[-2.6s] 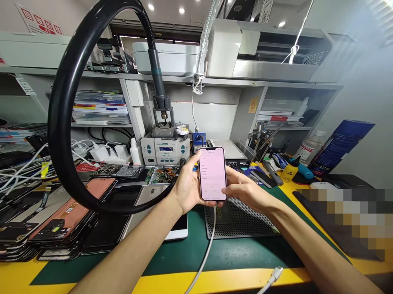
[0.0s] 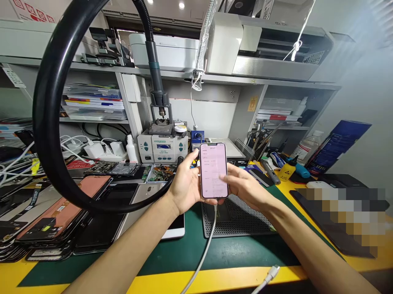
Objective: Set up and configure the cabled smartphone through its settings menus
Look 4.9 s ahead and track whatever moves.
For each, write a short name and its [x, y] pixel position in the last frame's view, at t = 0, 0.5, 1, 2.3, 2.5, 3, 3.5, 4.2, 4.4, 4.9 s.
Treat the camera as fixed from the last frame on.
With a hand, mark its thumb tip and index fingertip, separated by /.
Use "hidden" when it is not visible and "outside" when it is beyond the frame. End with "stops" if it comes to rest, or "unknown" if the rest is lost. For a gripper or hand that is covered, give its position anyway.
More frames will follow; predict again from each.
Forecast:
right hand: [220, 177]/[209, 166] [218, 183]/[210, 167] [224, 189]/[210, 167] [223, 195]/[208, 170] [222, 188]/[209, 168] [221, 188]/[210, 172] [224, 188]/[211, 168] [221, 171]/[211, 165] [220, 171]/[211, 166] [224, 179]/[212, 167]

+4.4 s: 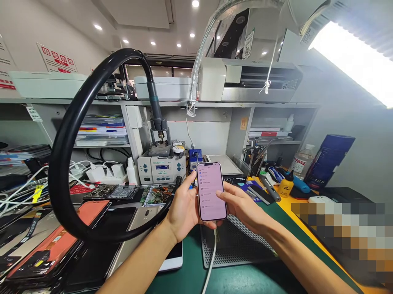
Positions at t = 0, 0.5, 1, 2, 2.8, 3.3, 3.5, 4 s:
right hand: [215, 192]/[207, 186] [219, 200]/[207, 187] [215, 208]/[203, 190] [215, 187]/[207, 187] [218, 186]/[206, 192] [218, 187]/[207, 193] [215, 189]/[206, 186] [214, 192]/[206, 187]

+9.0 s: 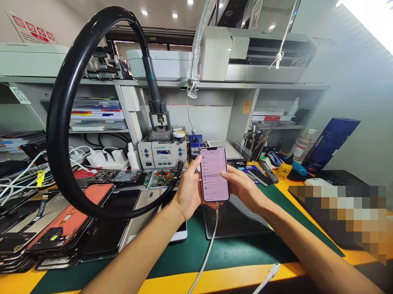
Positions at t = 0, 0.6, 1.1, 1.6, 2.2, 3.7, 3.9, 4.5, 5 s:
right hand: [219, 172]/[211, 169] [220, 180]/[209, 170] [217, 174]/[211, 170] [217, 193]/[208, 173] [216, 176]/[209, 171] [220, 177]/[211, 169] [223, 165]/[210, 167] [224, 165]/[208, 169] [226, 161]/[210, 167]

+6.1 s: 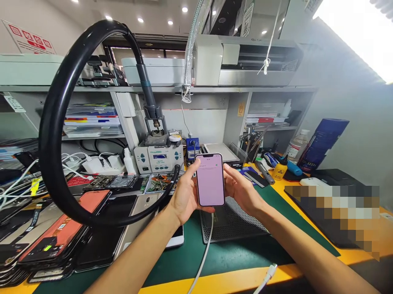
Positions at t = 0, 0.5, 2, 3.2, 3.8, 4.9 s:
right hand: [223, 163]/[204, 172] [222, 164]/[205, 169] [213, 178]/[207, 173] [219, 167]/[205, 175] [219, 166]/[206, 172] [222, 162]/[206, 169]

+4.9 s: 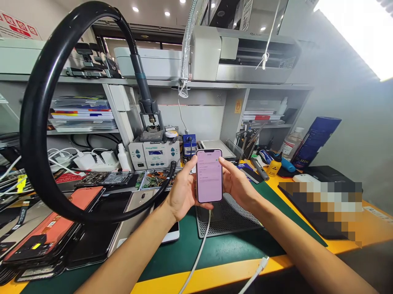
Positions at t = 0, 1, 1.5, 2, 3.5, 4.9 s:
right hand: [218, 158]/[202, 166] [215, 163]/[203, 170] [219, 159]/[203, 164] [211, 173]/[203, 169] [212, 184]/[202, 170] [214, 184]/[204, 170]

